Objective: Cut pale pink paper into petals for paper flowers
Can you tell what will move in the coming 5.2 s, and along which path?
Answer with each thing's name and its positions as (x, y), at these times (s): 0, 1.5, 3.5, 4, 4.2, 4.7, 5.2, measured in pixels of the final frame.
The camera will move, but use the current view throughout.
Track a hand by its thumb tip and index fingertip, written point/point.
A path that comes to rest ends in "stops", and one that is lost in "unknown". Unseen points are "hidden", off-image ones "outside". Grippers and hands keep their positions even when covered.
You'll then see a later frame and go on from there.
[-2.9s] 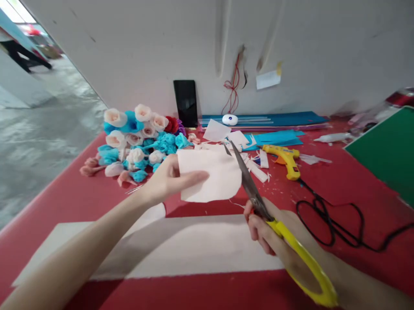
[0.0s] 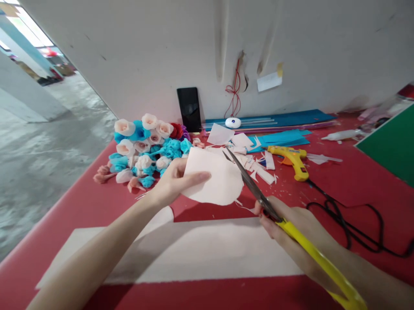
yellow and red handled scissors: (277, 219) (294, 190) hidden (284, 215) (285, 214) (285, 214) (303, 203)
pale pink paper petal piece: (213, 177) (247, 232) (232, 184) (233, 185) (234, 185) (228, 181) (234, 188)
left hand: (210, 173)/(210, 175) (229, 221)/(232, 219) (237, 194)/(238, 204) (240, 196)/(241, 213) (239, 196)/(240, 216) (233, 191)/(235, 206) (236, 196)/(234, 206)
right hand: (258, 216)/(258, 217) (265, 203)/(283, 241) unknown

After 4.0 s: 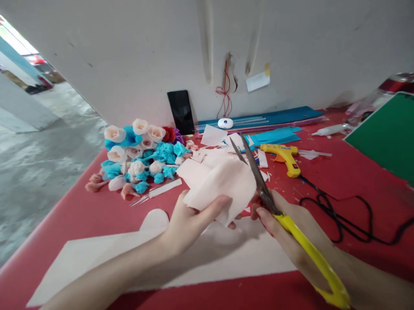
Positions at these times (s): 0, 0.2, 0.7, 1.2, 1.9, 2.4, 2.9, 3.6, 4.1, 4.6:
yellow and red handled scissors: (274, 213) (275, 212) (276, 211) (291, 200) (296, 201) (304, 192) (272, 217) (271, 222) (272, 220) (270, 217)
pale pink paper petal piece: (223, 187) (224, 187) (218, 183) (225, 189) (244, 218) (235, 211) (223, 196) stops
left hand: (230, 197)/(231, 214) (229, 198)/(231, 217) (223, 193)/(226, 207) (227, 197)/(226, 207) (245, 226)/(224, 240) (239, 208)/(216, 228) (225, 196)/(218, 208) (228, 198)/(225, 213) (229, 201)/(225, 212) (225, 198)/(220, 209)
right hand: (256, 206)/(254, 208) (256, 206)/(258, 214) (259, 209)/(252, 204) (253, 210)/(246, 202) (265, 209)/(264, 195) (267, 193)/(266, 186) (252, 211)/(251, 212) (253, 214)/(251, 216) (254, 211)/(247, 211) (258, 216)/(246, 206)

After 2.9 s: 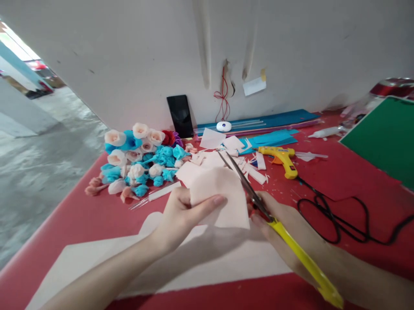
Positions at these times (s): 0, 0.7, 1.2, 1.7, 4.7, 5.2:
yellow and red handled scissors: (268, 218) (268, 222) (269, 220) (267, 218) (269, 219) (275, 212)
left hand: (223, 197)/(216, 209) (226, 200)/(223, 214) (226, 202)/(223, 214) (223, 199)/(219, 211) (224, 202)/(219, 218) (224, 202)/(214, 220)
right hand: (249, 212)/(248, 213) (251, 215)/(248, 217) (252, 212)/(245, 213) (256, 217)/(243, 207) (258, 213)/(253, 218) unknown

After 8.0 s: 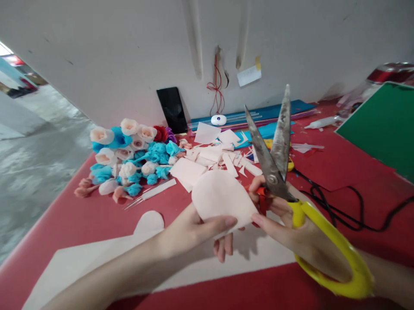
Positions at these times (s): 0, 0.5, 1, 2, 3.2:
yellow and red handled scissors: (287, 198) (287, 199) (287, 200) (263, 212) hidden
pale pink paper petal piece: (223, 201) (223, 201) (223, 202) (194, 176) (191, 175)
left hand: (239, 219)/(232, 248) (238, 217)/(234, 240) (236, 215)/(233, 242) (207, 186)/(212, 204) (206, 184)/(209, 201)

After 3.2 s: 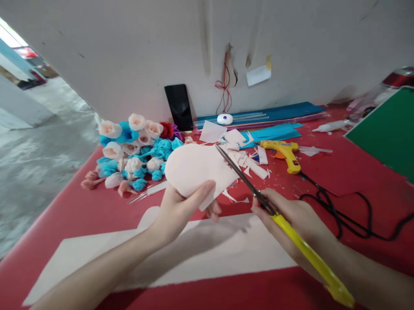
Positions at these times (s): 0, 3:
pale pink paper petal piece: (199, 172) (250, 240)
left hand: (214, 182)/(217, 199) (217, 188)/(237, 206)

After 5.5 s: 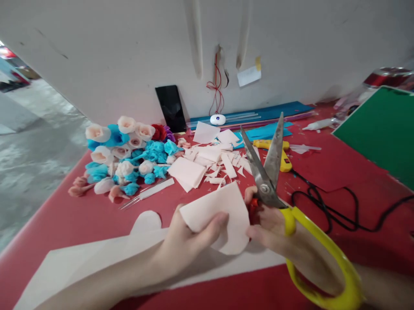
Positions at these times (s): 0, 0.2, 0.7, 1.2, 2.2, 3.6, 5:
yellow and red handled scissors: (280, 207) (281, 209) (284, 213) (286, 215) hidden (261, 223) (260, 225)
pale pink paper petal piece: (220, 217) (221, 220) (221, 218) (221, 218) (217, 202) (208, 192) (203, 187)
left hand: (224, 215)/(225, 221) (226, 217)/(217, 234) (227, 216)/(217, 232) (226, 216)/(220, 229) (225, 211)/(223, 222) (219, 204)/(215, 227) (212, 198)/(210, 219)
right hand: (245, 223)/(238, 199) (243, 226)/(242, 204) (246, 226)/(245, 209) (247, 231)/(249, 213) unknown

